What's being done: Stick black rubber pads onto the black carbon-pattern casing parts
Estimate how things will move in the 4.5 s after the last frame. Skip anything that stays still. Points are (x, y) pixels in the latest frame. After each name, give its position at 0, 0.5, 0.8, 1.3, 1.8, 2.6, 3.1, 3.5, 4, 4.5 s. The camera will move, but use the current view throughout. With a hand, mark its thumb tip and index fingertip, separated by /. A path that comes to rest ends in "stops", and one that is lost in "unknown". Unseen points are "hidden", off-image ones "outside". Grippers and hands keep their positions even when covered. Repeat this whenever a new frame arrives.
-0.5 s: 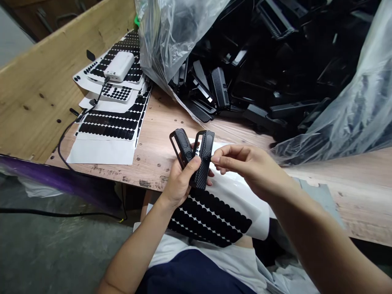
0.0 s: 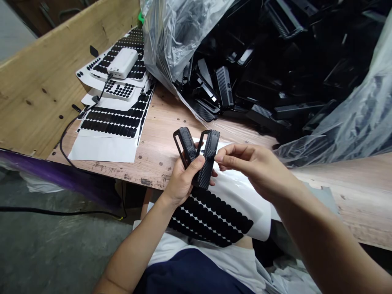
bunch of black carbon-pattern casings: (198, 156) (199, 156) (199, 156) (199, 157) (176, 150) (202, 162) (202, 162) (201, 163) (201, 163) (208, 164)
left hand: (208, 153)/(206, 145) (209, 154)/(206, 146) (209, 154)/(207, 150) (209, 156)/(208, 152) (172, 144)/(187, 147) (206, 160)/(213, 154) (205, 160)/(210, 154) (207, 161)/(210, 153) (208, 161)/(208, 154) (221, 173)/(215, 156)
right hand: (210, 159)/(218, 164) (208, 159)/(215, 163) (204, 160)/(214, 164) (206, 159)/(219, 153) (200, 171)/(197, 174) (226, 149)/(230, 150) (224, 150)/(227, 151) (223, 149)/(225, 151) (225, 148)/(225, 149) (208, 133)/(210, 130)

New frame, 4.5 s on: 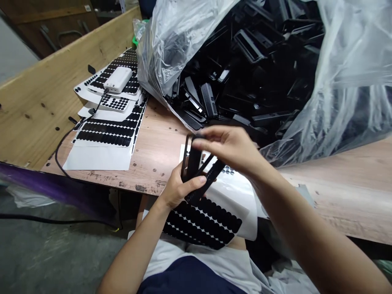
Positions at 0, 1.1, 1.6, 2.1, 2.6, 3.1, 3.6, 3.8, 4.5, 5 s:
bunch of black carbon-pattern casings: (198, 168) (190, 167) (192, 166) (191, 166) (191, 166) (191, 167) (190, 166) (185, 166) (163, 157) (195, 168)
left hand: (209, 176)/(205, 161) (189, 160)/(194, 157) (193, 161)/(193, 155) (192, 161)/(192, 154) (191, 160)/(192, 154) (191, 161)/(192, 153) (189, 161)/(190, 151) (182, 160)/(188, 153) (157, 152)/(167, 150) (193, 164)/(198, 159)
right hand: (196, 141)/(198, 138) (210, 165)/(216, 167) (195, 168)/(204, 171) (192, 170)/(201, 171) (191, 169)/(199, 169) (191, 165)/(200, 170) (190, 166)/(201, 162) (195, 159)/(203, 158) (185, 175)/(185, 177) (216, 147)/(217, 149)

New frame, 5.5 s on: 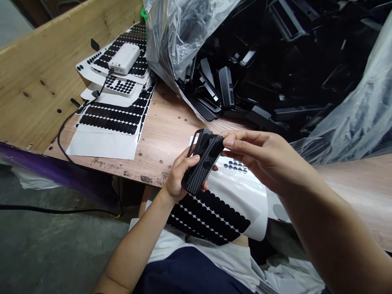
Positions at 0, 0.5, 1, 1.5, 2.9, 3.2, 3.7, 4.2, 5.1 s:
bunch of black carbon-pattern casings: (203, 161) (202, 160) (202, 162) (202, 162) (201, 163) (200, 161) (187, 155) (186, 151) (196, 155)
black carbon-pattern casing: (227, 87) (227, 87) (227, 87) (227, 87) (227, 87) (227, 87) (221, 78) (251, 116) (206, 159)
left hand: (199, 153)/(207, 152) (199, 153)/(207, 151) (200, 155)/(208, 151) (200, 154)/(207, 152) (200, 154)/(207, 151) (198, 154)/(205, 152) (186, 145)/(196, 149) (193, 145)/(193, 145) (202, 149)/(200, 146)
right hand: (221, 140)/(224, 147) (217, 143)/(222, 147) (217, 142)/(221, 147) (220, 143)/(221, 148) (216, 142)/(219, 144) (216, 143)/(220, 131) (205, 91)/(211, 96) (256, 127)/(249, 134) (227, 165)/(227, 168)

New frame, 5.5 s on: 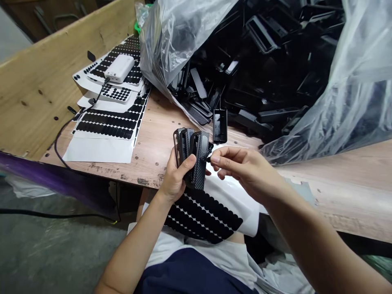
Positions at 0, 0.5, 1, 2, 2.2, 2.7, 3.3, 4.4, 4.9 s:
bunch of black carbon-pattern casings: (190, 157) (191, 157) (191, 158) (191, 159) (194, 160) (193, 161) (193, 161) (193, 161) (198, 163)
black carbon-pattern casing: (199, 160) (198, 161) (198, 162) (193, 163) (197, 166) (195, 165) (195, 165) (194, 166) (207, 174)
left hand: (198, 151)/(192, 148) (198, 154)/(191, 145) (199, 154)/(191, 145) (187, 152)/(191, 150) (195, 155)/(195, 150) (192, 155)/(195, 149) (192, 154)/(194, 149) (194, 155)/(194, 150) (208, 162)/(197, 143)
right hand: (210, 159)/(215, 165) (198, 160)/(206, 166) (195, 161)/(206, 162) (217, 138)/(216, 141) (213, 138)/(210, 142) (208, 141)/(210, 145) (208, 141)/(211, 146) (205, 143)/(210, 146) (209, 141)/(212, 123)

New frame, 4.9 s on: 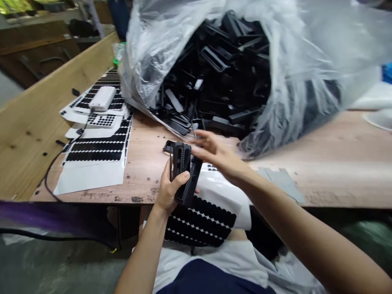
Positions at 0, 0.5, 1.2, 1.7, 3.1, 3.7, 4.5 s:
bunch of black carbon-pattern casings: (184, 172) (310, 263) hidden hidden hidden hidden hidden
white sheet of black rubber pads: (205, 208) (210, 193) (209, 206) (206, 205) (199, 203) stops
black carbon-pattern casing: (169, 147) (169, 147) (169, 147) (169, 147) (185, 151) (203, 176) (180, 173)
left hand: (191, 170)/(181, 154) (210, 193)/(212, 178) (172, 201)/(162, 214) (178, 193)/(164, 183) (166, 167)/(173, 166) (195, 186)/(199, 178) (171, 168)/(184, 171)
right hand: (188, 152)/(190, 134) (291, 249)/(270, 227) (205, 223)/(195, 207) (214, 215)/(198, 186) (186, 157)/(187, 161) (195, 153)/(197, 155) (194, 166)/(196, 170)

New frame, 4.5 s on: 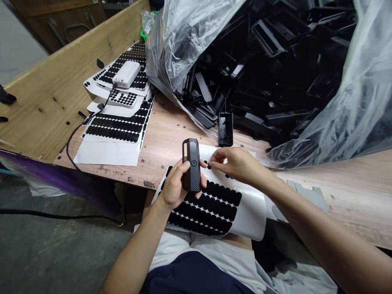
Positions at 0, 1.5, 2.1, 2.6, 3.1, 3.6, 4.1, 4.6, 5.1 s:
black carbon-pattern casing: (192, 165) (197, 169) (197, 166) (200, 170) (201, 172) stops
left hand: (191, 159)/(203, 165) (203, 163)/(204, 170) (196, 158)/(203, 163) (197, 160)/(203, 164) (199, 162)/(204, 165) (200, 163)/(205, 165) (200, 163)/(205, 166) (201, 164)/(206, 166) (202, 167)/(205, 171)
right hand: (212, 162)/(214, 166) (208, 160)/(214, 161) (246, 203)/(247, 209) (220, 152)/(221, 155) (211, 152)/(215, 154) (211, 151)/(214, 154) (211, 151)/(213, 154) (215, 154)/(212, 154) (200, 163)/(204, 156)

